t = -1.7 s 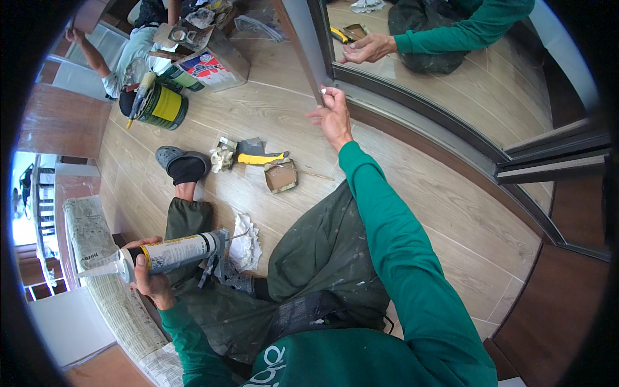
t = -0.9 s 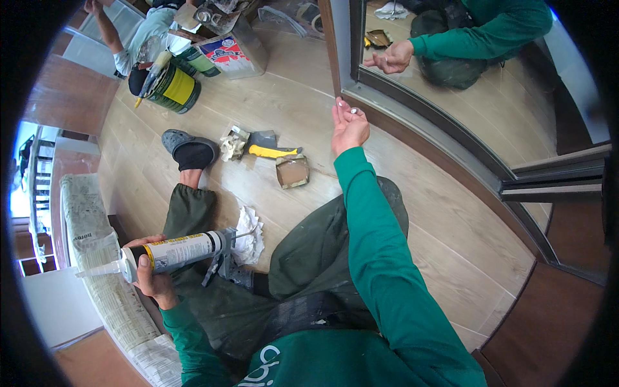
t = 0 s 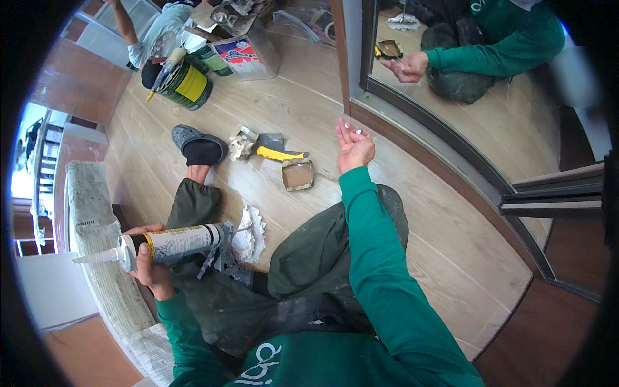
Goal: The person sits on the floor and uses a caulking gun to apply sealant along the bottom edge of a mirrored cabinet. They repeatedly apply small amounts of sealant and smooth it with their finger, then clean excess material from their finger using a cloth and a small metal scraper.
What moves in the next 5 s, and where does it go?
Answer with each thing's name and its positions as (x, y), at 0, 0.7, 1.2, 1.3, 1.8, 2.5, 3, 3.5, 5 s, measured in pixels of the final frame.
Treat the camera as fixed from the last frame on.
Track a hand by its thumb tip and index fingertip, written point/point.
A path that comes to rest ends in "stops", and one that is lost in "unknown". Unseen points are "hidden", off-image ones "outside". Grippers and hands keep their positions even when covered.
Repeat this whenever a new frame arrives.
caulking gun with sealant tube: (174, 244) (162, 256) (191, 294) (254, 287) (342, 262) (372, 270) (380, 267) (376, 271) (376, 271)
white cloth rag: (249, 235) (249, 235) (249, 235) (249, 235) (249, 235) (256, 230) (262, 234) stops
crumpled wad of masking tape: (239, 146) (239, 146) (239, 146) (239, 146) (239, 146) (239, 146) (239, 146) (240, 148) (227, 135)
yellow utility knife: (280, 154) (280, 154) (280, 154) (280, 154) (280, 154) (280, 154) (280, 154) (280, 154) (264, 145)
left hand: (144, 247)/(142, 229) (128, 274)/(125, 246) (235, 244)/(256, 229) (305, 233)/(318, 233) (373, 259)/(373, 248) (256, 235)/(246, 228) (239, 160)/(244, 168) (237, 149)/(239, 150) (231, 138)/(226, 135)
right hand: (352, 135)/(359, 130) (329, 177)/(327, 168) (275, 283)/(302, 202) (334, 254)/(361, 207) (404, 248)/(410, 226) (419, 256)/(420, 234) (425, 248)/(426, 228) (400, 181)/(398, 165) (278, 149)/(268, 123)

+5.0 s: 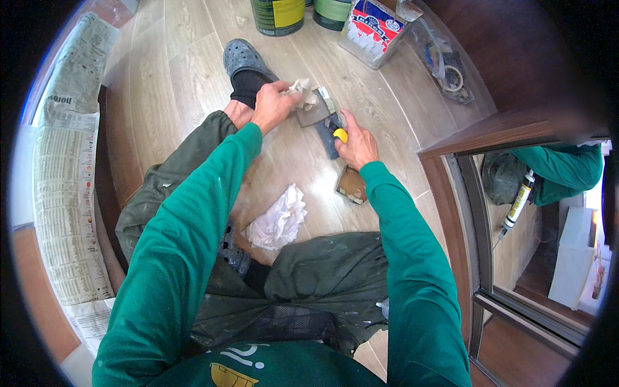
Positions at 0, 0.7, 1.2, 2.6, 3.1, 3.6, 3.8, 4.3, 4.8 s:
crumpled wad of masking tape: (303, 93) (308, 89) (257, 57) (287, 167) (253, 174) (258, 151) (209, 123) (233, 187) (215, 142)
small gray cardboard tray: (315, 108) (325, 103) (337, 98) (342, 103) stops
left hand: (298, 96)/(290, 88) (305, 91)/(304, 89) (255, 61)/(258, 61) (288, 214)/(267, 89) (266, 218)/(260, 103) (277, 166)/(277, 104) (247, 141)/(234, 80) (277, 187)/(275, 146) (232, 122)/(240, 120)
right hand: (337, 140)/(345, 109) (329, 111)/(346, 95) (340, 107)/(354, 103) (317, 186)/(367, 98) (303, 190)/(352, 97) (302, 214)/(330, 117) (296, 214)/(327, 112) (281, 195)/(281, 168) (315, 259)/(337, 230)

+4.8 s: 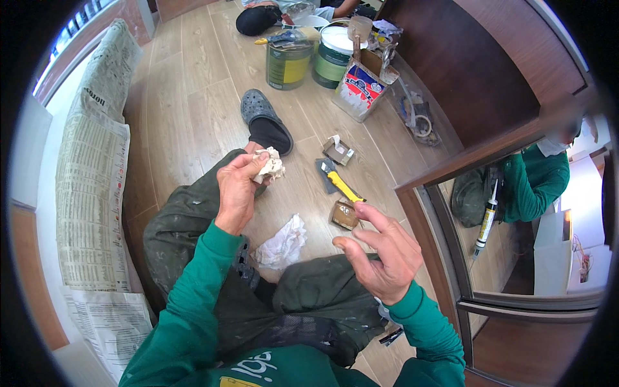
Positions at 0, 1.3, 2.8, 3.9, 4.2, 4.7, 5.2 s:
crumpled wad of masking tape: (269, 164) (341, 216) (391, 240) (385, 241) (386, 238) (387, 238) (391, 239)
small gray cardboard tray: (339, 151) (339, 151) (325, 147) (316, 157) (315, 155) (315, 157) (321, 150)
left hand: (269, 155)/(274, 155) (328, 233)/(334, 208) (323, 138)/(324, 136) (322, 146)/(316, 144) (321, 148)/(317, 145) (324, 149)/(318, 149) (325, 142)/(316, 143)
right hand: (337, 239)/(352, 215) (350, 202)/(345, 189) (395, 242)/(395, 232) (388, 243)/(390, 233) (389, 240)/(391, 231) (389, 240)/(391, 231) (393, 241)/(397, 228)

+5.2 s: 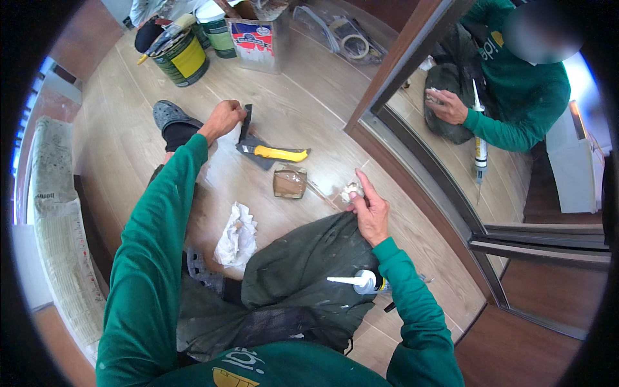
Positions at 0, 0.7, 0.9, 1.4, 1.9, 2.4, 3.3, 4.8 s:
crumpled wad of masking tape: (351, 193) (276, 179) (246, 174) (240, 177) hidden hidden hidden hidden
small gray cardboard tray: (245, 123) (234, 169) (234, 170) (233, 168) (235, 166) (233, 176) (349, 206) (343, 201)
small scrap of masking tape: hidden hidden hidden hidden hidden hidden (291, 255) (269, 231)
left hand: (242, 114)/(236, 119) (236, 191)/(233, 187) (230, 193)/(228, 193) (232, 192)/(232, 169) (234, 197)/(234, 185) (232, 207)/(227, 207) (279, 262)/(286, 249) (260, 241)/(265, 228)
right hand: (354, 195)/(356, 176) (250, 150)/(264, 174) (250, 157)/(255, 173) (246, 167)/(247, 172) (250, 175)/(254, 172) (250, 180)/(260, 177) (358, 211)/(355, 210) (350, 212)/(348, 206)

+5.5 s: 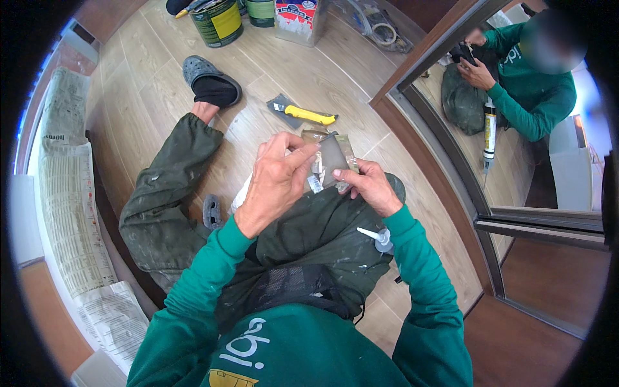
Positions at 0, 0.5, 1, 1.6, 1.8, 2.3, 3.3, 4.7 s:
crumpled wad of masking tape: hidden hidden (335, 148) (313, 156) (307, 156) (255, 86) (255, 67) (254, 68)
small gray cardboard tray: (331, 160) (319, 156) (298, 148) (308, 167) (310, 161) (265, 93) (262, 72) (258, 72)
small scrap of masking tape: (316, 163) (309, 159) (295, 150) hidden hidden hidden hidden hidden
left hand: (307, 160)/(315, 145) (309, 187)/(302, 131) (299, 178)/(280, 121) (309, 193)/(304, 137) (306, 190)/(297, 139) (268, 110)/(240, 76) (257, 70)/(246, 62) (322, 97)/(301, 79)
right hand: (335, 173)/(333, 170) (326, 171)/(324, 166) (339, 164)/(338, 136) (313, 175)/(322, 131) (318, 174)/(326, 132) (380, 177)/(385, 168) stops

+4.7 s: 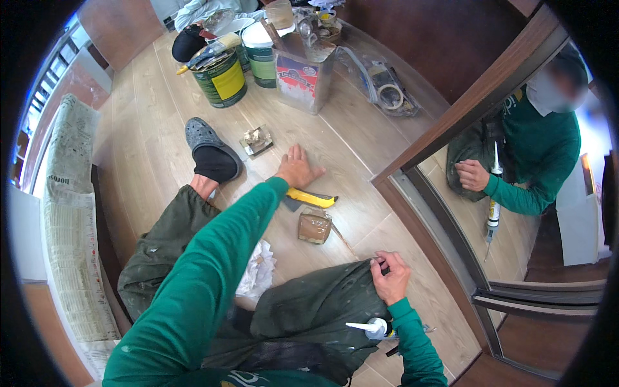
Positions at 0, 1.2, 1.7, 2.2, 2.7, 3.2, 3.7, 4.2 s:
caulking gun with sealant tube: (384, 329) (384, 329) (395, 328) (408, 313) (274, 275) (323, 258) (299, 249) (291, 247)
left hand: (324, 171)/(304, 149) (272, 202)/(272, 184) (188, 200)/(192, 190) (246, 288)/(246, 267) (270, 386)/(260, 333) (255, 342)/(265, 318) (252, 304)/(246, 289) (241, 306)/(238, 289)
right hand: (375, 262)/(378, 255) (376, 259)/(379, 250) (391, 336)/(399, 315) (388, 337)/(418, 308) (234, 263)/(264, 254) (304, 244)/(316, 219) (261, 259)/(282, 244) (255, 268)/(272, 245)

